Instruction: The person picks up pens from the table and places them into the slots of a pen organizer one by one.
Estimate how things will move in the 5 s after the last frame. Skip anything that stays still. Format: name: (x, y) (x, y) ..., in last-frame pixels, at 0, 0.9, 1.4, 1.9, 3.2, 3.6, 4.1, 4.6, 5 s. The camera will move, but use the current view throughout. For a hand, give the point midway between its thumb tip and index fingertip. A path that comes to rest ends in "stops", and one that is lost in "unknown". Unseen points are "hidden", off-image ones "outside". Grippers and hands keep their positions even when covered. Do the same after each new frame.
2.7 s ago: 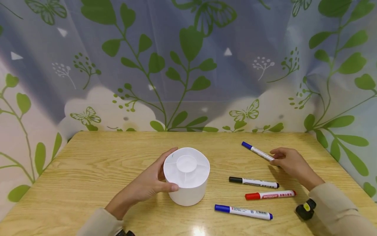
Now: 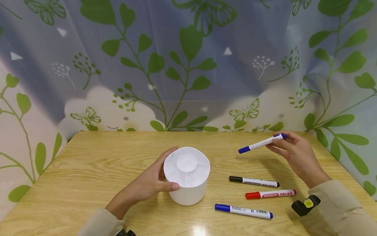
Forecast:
blue-capped marker: (262, 144) (252, 143) (242, 142) (228, 142) (211, 151) (209, 152) (208, 156) (206, 160) (207, 161)
right hand: (268, 136) (261, 129) (253, 127) (240, 128) (217, 142) (215, 144) (211, 149) (207, 156) (206, 159)

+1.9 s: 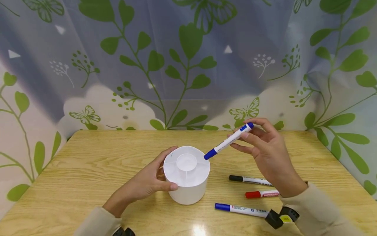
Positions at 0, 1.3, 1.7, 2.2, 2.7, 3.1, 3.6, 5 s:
blue-capped marker: (229, 141) (211, 150) (209, 151) (208, 155) (206, 159) (207, 160) (206, 160) (200, 151)
right hand: (240, 127) (217, 141) (215, 143) (211, 148) (207, 155) (206, 158) (205, 157) (258, 163)

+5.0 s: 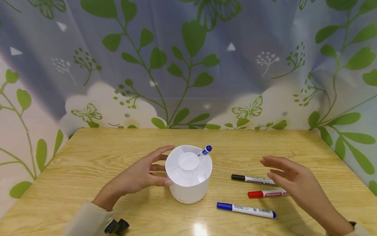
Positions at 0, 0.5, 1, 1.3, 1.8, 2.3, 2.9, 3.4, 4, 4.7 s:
black-capped marker: (255, 180) (255, 180) (255, 180) (255, 180) (255, 180) (256, 179) (256, 175) (258, 169) stops
right hand: (261, 162) (272, 171) (271, 174) (267, 174) (265, 176) (265, 178) (265, 173) (265, 165) (267, 159) (269, 155)

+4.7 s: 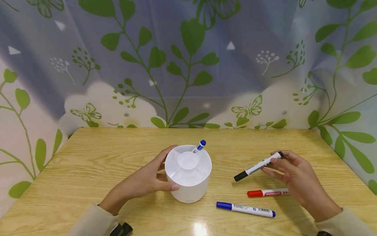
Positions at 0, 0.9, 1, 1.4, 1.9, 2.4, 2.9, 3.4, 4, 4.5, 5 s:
black-capped marker: (259, 166) (253, 156) (252, 155) (246, 151) (233, 149) (223, 150) (214, 153) (209, 155) (207, 161) stops
right hand: (268, 155) (264, 145) (263, 144) (259, 142) (246, 138) (232, 141) (221, 145) (213, 153) (207, 159) stops

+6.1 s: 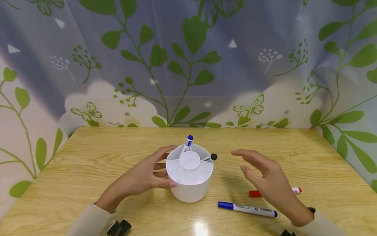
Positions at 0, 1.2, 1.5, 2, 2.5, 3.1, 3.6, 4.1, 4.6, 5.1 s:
red-capped marker: (274, 192) (274, 192) (274, 192) (274, 192) (274, 192) (274, 192) (271, 189) (272, 188) (269, 181) (267, 174)
right hand: (234, 157) (264, 166) (266, 169) (275, 174) (281, 179) (279, 182) (277, 184) (278, 184) (276, 178) (276, 167)

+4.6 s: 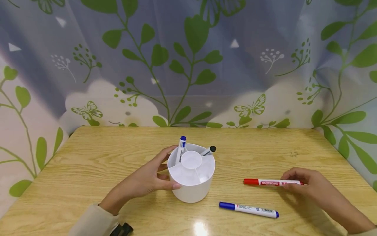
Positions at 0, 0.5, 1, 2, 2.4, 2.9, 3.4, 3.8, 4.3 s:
red-capped marker: (274, 182) (273, 175) (274, 172) (258, 160) (248, 154) (236, 150) (227, 151) (221, 151) (217, 153)
right hand: (277, 178) (277, 168) (280, 158) (271, 148) (262, 143) (249, 141) (237, 143) (230, 143) (220, 147)

